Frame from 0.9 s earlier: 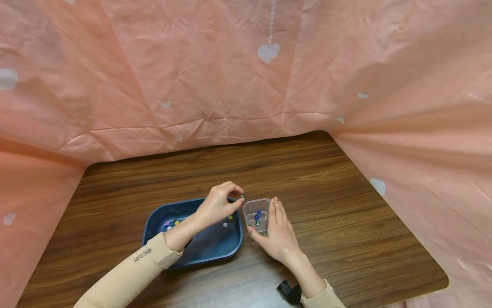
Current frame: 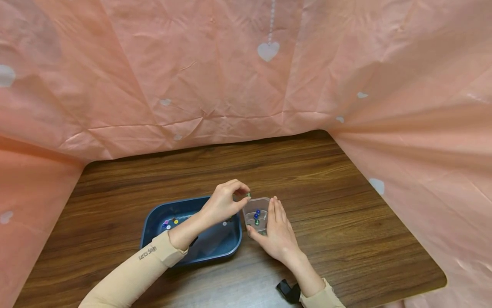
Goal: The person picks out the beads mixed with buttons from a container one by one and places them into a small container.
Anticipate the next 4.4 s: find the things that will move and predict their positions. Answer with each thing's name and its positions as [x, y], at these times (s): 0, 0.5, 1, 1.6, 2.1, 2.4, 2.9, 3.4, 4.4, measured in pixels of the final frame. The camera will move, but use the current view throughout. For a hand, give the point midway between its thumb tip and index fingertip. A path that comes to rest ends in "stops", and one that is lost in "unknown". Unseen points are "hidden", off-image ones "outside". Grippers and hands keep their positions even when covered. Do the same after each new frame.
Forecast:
small green glass bead: [249, 195] [255, 195] [259, 195] [252, 221] stops
left hand: [254, 196] [260, 197] [265, 197] [266, 197] [266, 197] [265, 197] [263, 198] [257, 200] [240, 208]

